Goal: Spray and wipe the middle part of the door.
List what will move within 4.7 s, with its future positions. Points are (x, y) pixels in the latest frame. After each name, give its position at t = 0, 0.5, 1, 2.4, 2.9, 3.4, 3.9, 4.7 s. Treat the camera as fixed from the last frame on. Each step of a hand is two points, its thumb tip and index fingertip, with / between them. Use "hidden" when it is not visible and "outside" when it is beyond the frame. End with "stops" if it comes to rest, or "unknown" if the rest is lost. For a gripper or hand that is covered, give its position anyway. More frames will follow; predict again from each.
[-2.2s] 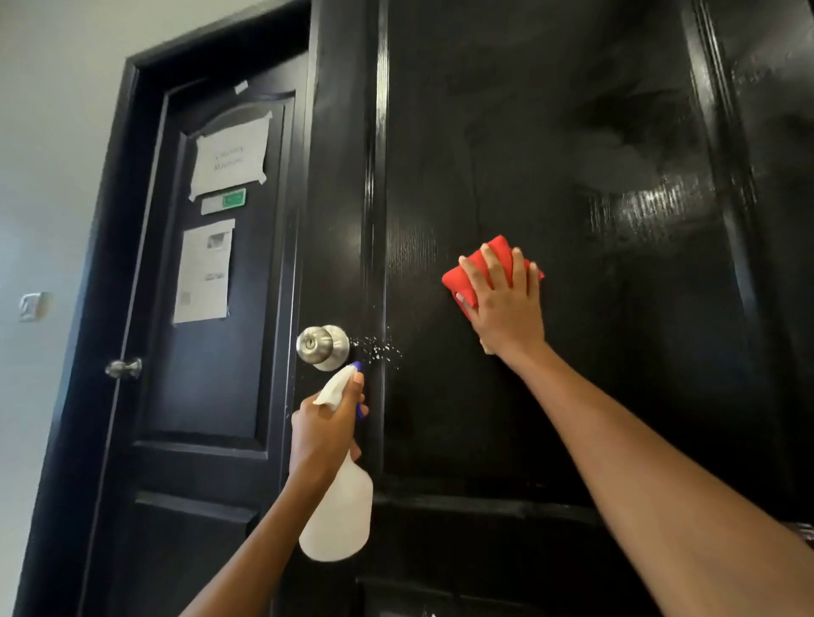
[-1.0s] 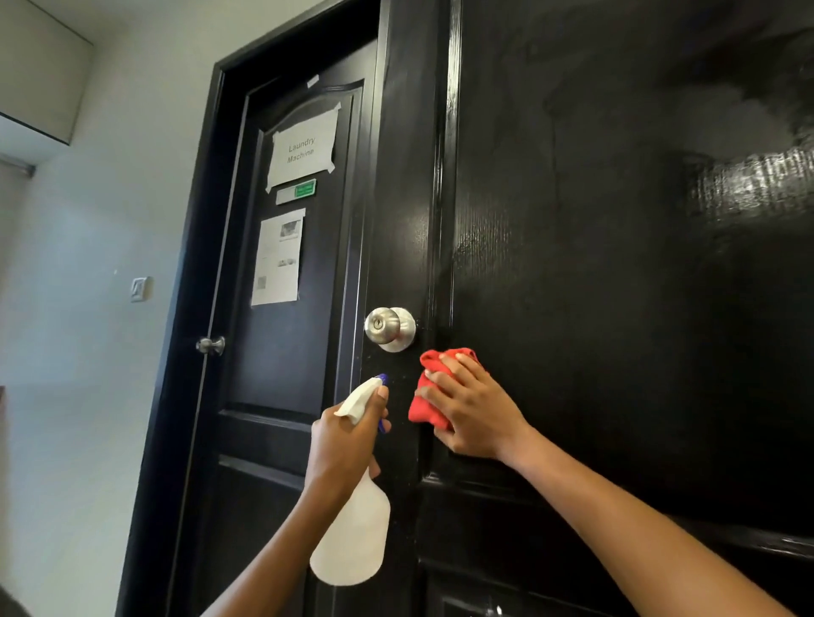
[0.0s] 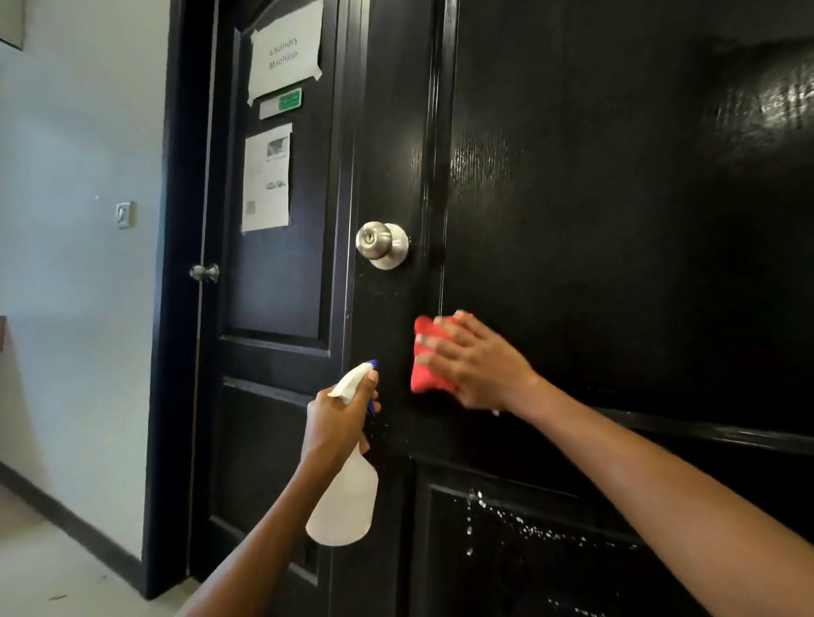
white spray bottle with blue nozzle: (346, 466) (332, 462) (316, 422) (297, 470) (286, 438) (318, 462) (326, 514) (333, 585)
red cleaning cloth: (436, 354) (426, 365) (429, 312) (381, 424) (335, 282) (400, 301) (402, 416) (462, 442)
left hand: (368, 373)/(372, 390) (347, 368)/(354, 386) (329, 330)/(336, 355) (317, 369)/(322, 390) (305, 342)/(311, 357) (337, 364)/(345, 387) (348, 421)/(350, 439) (351, 486)/(351, 497)
right hand: (451, 367)/(430, 336) (432, 395)/(404, 364) (423, 347)/(409, 306) (398, 449)/(371, 425) (335, 309)/(322, 276) (399, 333)/(394, 292) (395, 463)/(382, 418) (450, 478)/(441, 428)

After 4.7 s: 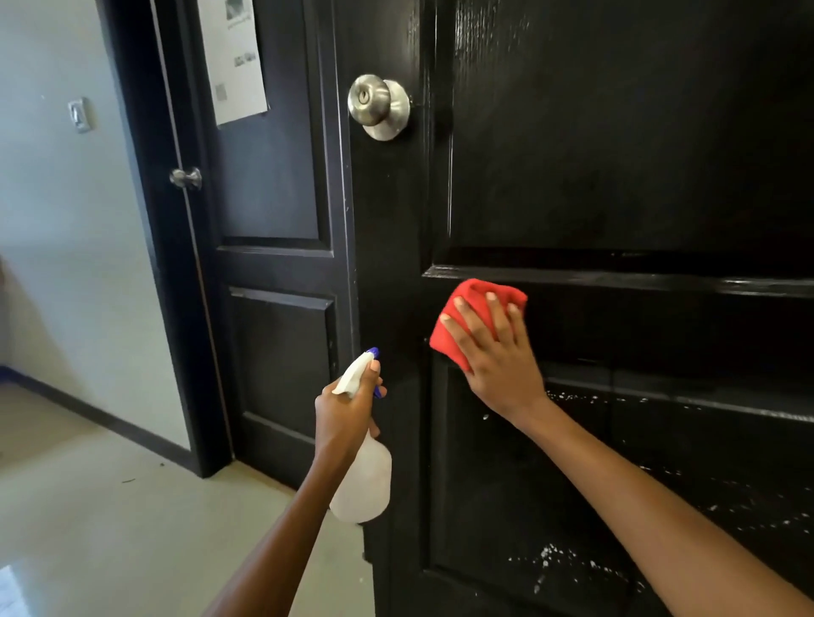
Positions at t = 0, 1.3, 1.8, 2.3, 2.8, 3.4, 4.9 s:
white spray bottle with blue nozzle: (362, 448) (348, 482) (351, 484) (331, 502) (327, 491) (336, 554) outside
red cleaning cloth: (476, 322) (422, 373) (417, 353) (420, 427) (383, 340) (387, 509) (401, 486)
left hand: (370, 366)/(371, 377) (360, 399)/(349, 402) (360, 404)/(353, 406) (338, 425)/(328, 429) (337, 420)/(327, 424) (345, 486)/(338, 493) (363, 583)/outside
right hand: (465, 356)/(454, 310) (426, 409)/(410, 359) (424, 390)/(406, 340) (412, 470)/(404, 417) (369, 376)/(361, 338) (408, 538)/(377, 522) (405, 516)/(380, 495)

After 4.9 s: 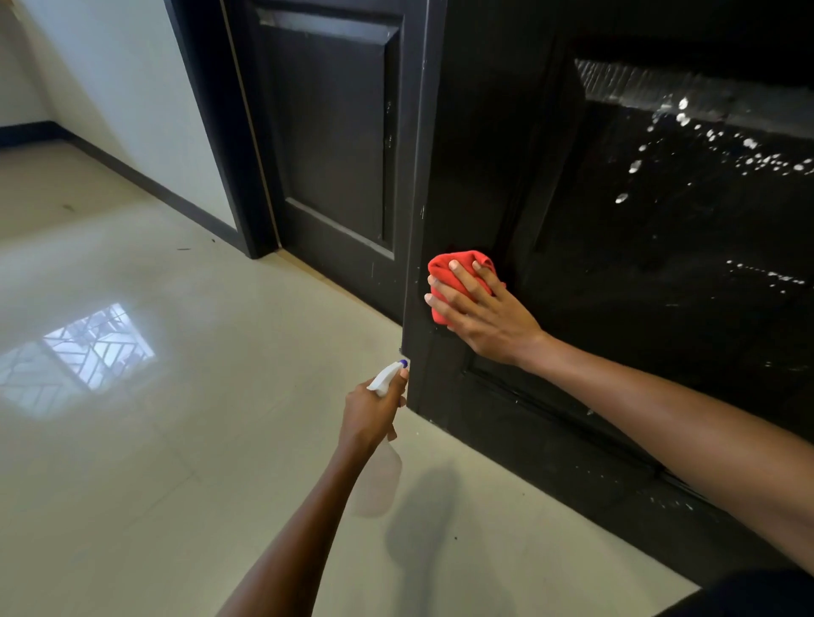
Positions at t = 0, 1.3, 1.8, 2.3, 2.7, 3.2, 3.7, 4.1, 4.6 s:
white spray bottle with blue nozzle: (379, 443) (359, 448) (372, 441) (348, 443) (339, 451) (363, 449) (369, 448) (357, 448) (411, 430)
red cleaning cloth: (459, 285) (462, 424) (444, 350) (440, 342) (414, 360) (406, 396) (480, 447) (406, 379) (463, 391)
left hand: (404, 368)/(401, 398) (381, 371)/(380, 383) (397, 369)/(395, 395) (376, 372)/(375, 388) (361, 378)/(364, 373) (381, 377)/(382, 377) (391, 376)/(389, 393) (372, 377)/(374, 386) (427, 364)/(424, 383)
right hand: (458, 317)/(433, 288) (488, 449)/(471, 442) (465, 373)/(431, 351) (430, 380)/(414, 337) (414, 389)/(399, 359) (417, 418)/(393, 399) (496, 473)/(475, 454) (416, 398)/(397, 379) (478, 413)/(450, 394)

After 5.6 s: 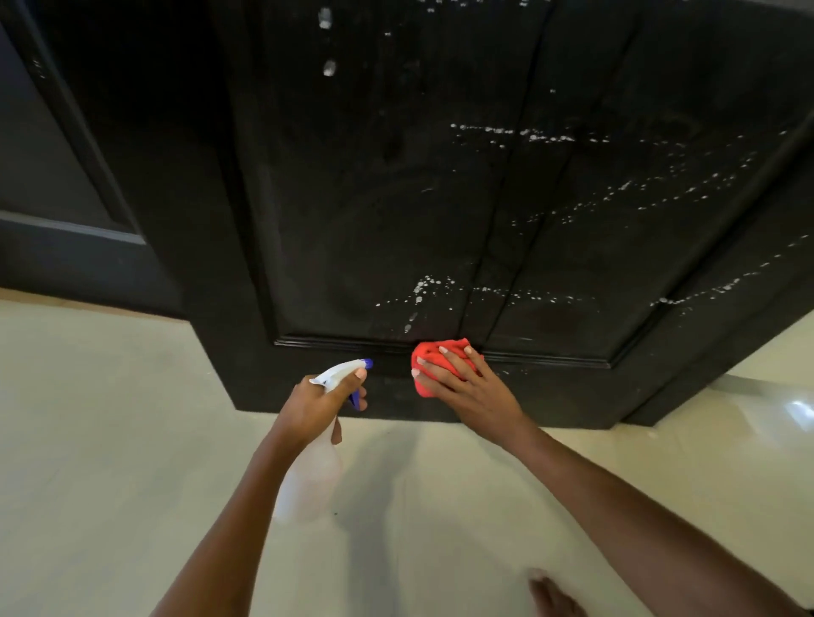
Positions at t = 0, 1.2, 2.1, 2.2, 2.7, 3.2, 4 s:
white spray bottle with blue nozzle: (318, 445) (575, 227) (408, 146) (383, 145) (278, 125) (182, 174) (231, 207)
red cleaning cloth: (441, 365) outside outside outside outside outside outside
left hand: (363, 369)/(366, 393) (652, 56)/(635, 138) outside/(429, 26) outside/(398, 26) outside outside outside/(210, 69)
right hand: (463, 392)/(430, 363) (764, 111)/outside outside outside (453, 41)/outside (193, 37)/outside (378, 43)/outside

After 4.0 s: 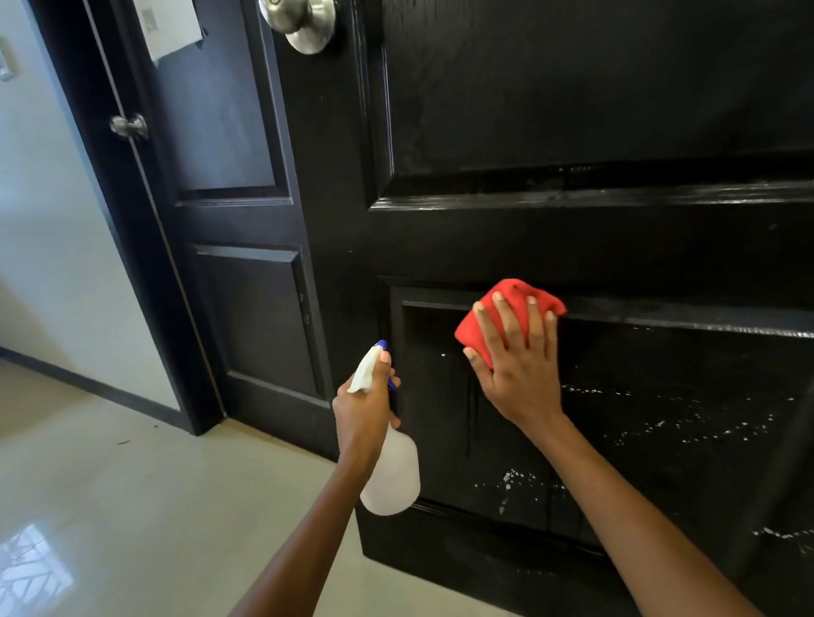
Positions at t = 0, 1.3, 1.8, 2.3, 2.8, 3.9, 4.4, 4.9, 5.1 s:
white spray bottle with blue nozzle: (385, 438) (367, 489) (387, 490) (416, 509) (452, 472) (492, 422) (524, 424) (487, 428) (516, 438)
red cleaning cloth: (506, 319) (427, 436) (522, 341) (493, 422) (608, 358) (592, 317) (797, 352) (574, 310) (723, 323)
left hand: (377, 360)/(386, 373) (369, 412)/(372, 423) (391, 413)/(388, 421) (426, 428)/(426, 439) (458, 394)/(466, 409) (503, 338)/(512, 359) (541, 345)/(545, 358) (495, 345)/(502, 363) (530, 359)/(530, 369)
right hand: (464, 349)/(479, 303) (445, 471)/(418, 437) (492, 370)/(505, 330) (499, 450)/(473, 417) (548, 390)/(572, 352) (548, 333)/(573, 296) (726, 342)/(778, 321) (538, 336)/(557, 292) (668, 338)/(706, 301)

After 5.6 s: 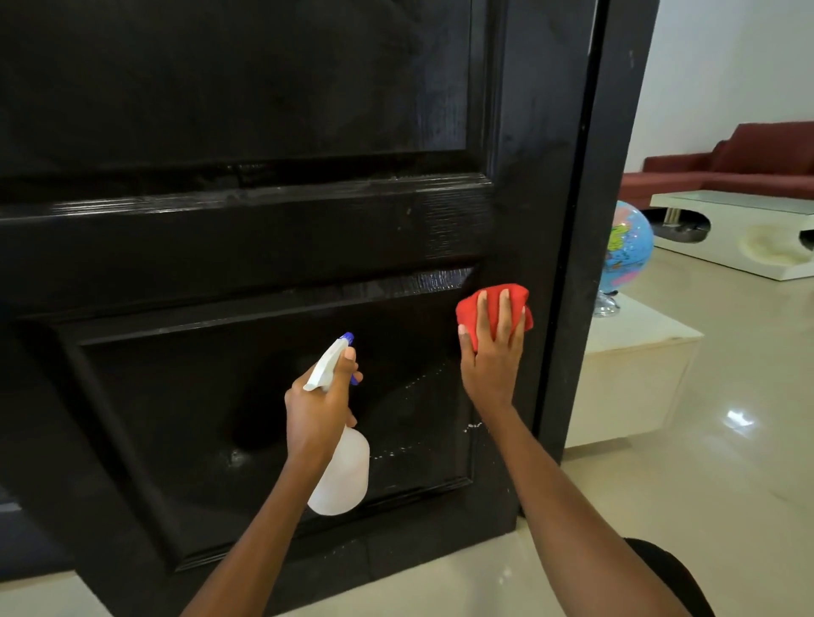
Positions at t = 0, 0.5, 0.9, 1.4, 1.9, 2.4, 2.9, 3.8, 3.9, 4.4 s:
white spray bottle with blue nozzle: (336, 434) (373, 429) (421, 391) (431, 354) (425, 408) (418, 435) (423, 471) (429, 497) (435, 502) (435, 522)
red cleaning cloth: (493, 314) (499, 290) (519, 337) (543, 201) (518, 402) (499, 344) (491, 456) (498, 435) (501, 463) (499, 515)
left hand: (346, 356)/(351, 364) (386, 354)/(388, 363) (433, 315)/(436, 333) (447, 271)/(451, 291) (440, 336)/(443, 356) (429, 378)/(430, 384) (432, 417)/(432, 425) (441, 447)/(438, 452) (446, 453)/(444, 458) (444, 475)/(445, 482)
right hand: (466, 332)/(493, 300) (469, 299)/(494, 270) (502, 331)/(532, 314) (516, 199)/(545, 176) (509, 392)/(539, 388) (471, 343)/(499, 322) (480, 445)/(511, 439) (491, 431)/(520, 424) (499, 449)/(522, 451) (510, 498)/(515, 510)

